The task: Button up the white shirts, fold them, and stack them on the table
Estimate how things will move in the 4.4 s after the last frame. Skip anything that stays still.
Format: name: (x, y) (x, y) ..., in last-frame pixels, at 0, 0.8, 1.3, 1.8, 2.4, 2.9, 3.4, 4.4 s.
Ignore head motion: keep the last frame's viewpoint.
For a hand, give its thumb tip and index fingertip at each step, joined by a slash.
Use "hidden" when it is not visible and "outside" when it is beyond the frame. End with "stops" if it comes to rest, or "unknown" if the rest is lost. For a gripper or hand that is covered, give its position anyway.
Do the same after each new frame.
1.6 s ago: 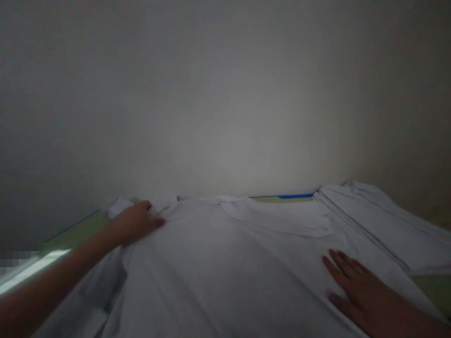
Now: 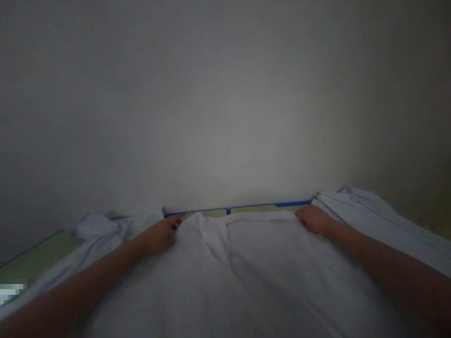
white shirt: (236, 277) (228, 281) (226, 270) (234, 276) (237, 251) (236, 251) (240, 255) (239, 247)
right hand: (304, 221)/(301, 221) (251, 267)/(263, 272) outside unknown

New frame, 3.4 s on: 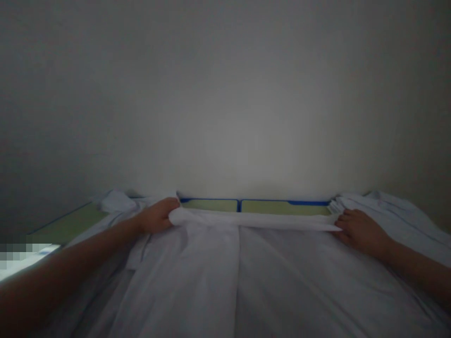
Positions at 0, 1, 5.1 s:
white shirt: (247, 277) (247, 267) (258, 247)
left hand: (180, 219)/(180, 217) (169, 231)/(178, 229) (204, 209)/(200, 202)
right hand: (333, 233)/(339, 232) (328, 234)/(314, 226) (324, 204)/(318, 196)

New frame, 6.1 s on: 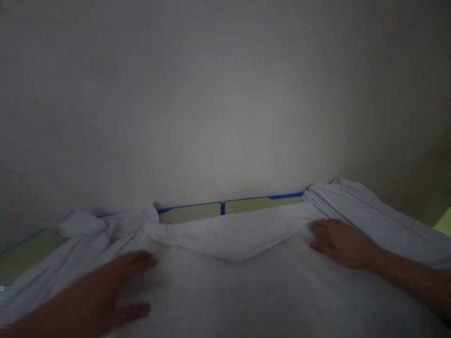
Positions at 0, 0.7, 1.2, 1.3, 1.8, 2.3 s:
white shirt: (236, 277) (233, 263) (235, 254) (236, 252) (238, 249) (239, 242)
left hand: (146, 287)/(160, 249) (165, 235)/(172, 222) (168, 220)/(171, 222) (168, 218)/(171, 220) (168, 216)/(171, 217) (180, 208)/(182, 202)
right hand: (316, 246)/(308, 226) (291, 215)/(286, 206) (292, 199)/(289, 200) (297, 195)/(294, 196) (303, 197)/(299, 197) (281, 185)/(280, 184)

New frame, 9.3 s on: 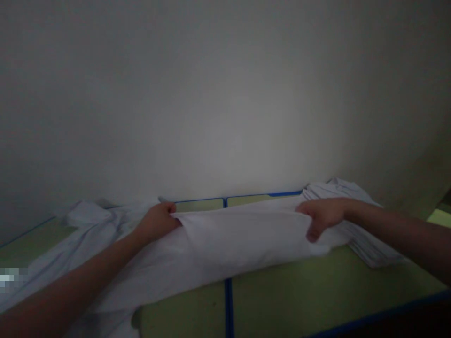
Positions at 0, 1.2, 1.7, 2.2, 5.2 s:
white shirt: (225, 246) (235, 228) (229, 243) (237, 245) (229, 255)
left hand: (180, 220)/(173, 219) (216, 238)/(221, 244) unknown
right hand: (318, 245)/(302, 239) (324, 179)/(326, 176) (335, 219)/(323, 215) (318, 224)/(308, 218) (216, 272)/(213, 243)

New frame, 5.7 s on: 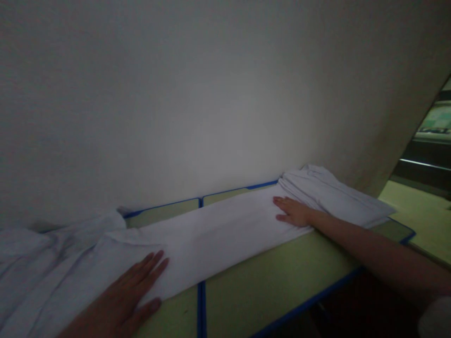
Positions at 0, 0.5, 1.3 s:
white shirt: (204, 244) (225, 247) (275, 237)
left hand: (154, 302)/(165, 265) (188, 248)/(193, 237) (298, 203)/(295, 202)
right hand: (280, 219)/(275, 202) (330, 218)/(329, 223) (328, 221)/(328, 228)

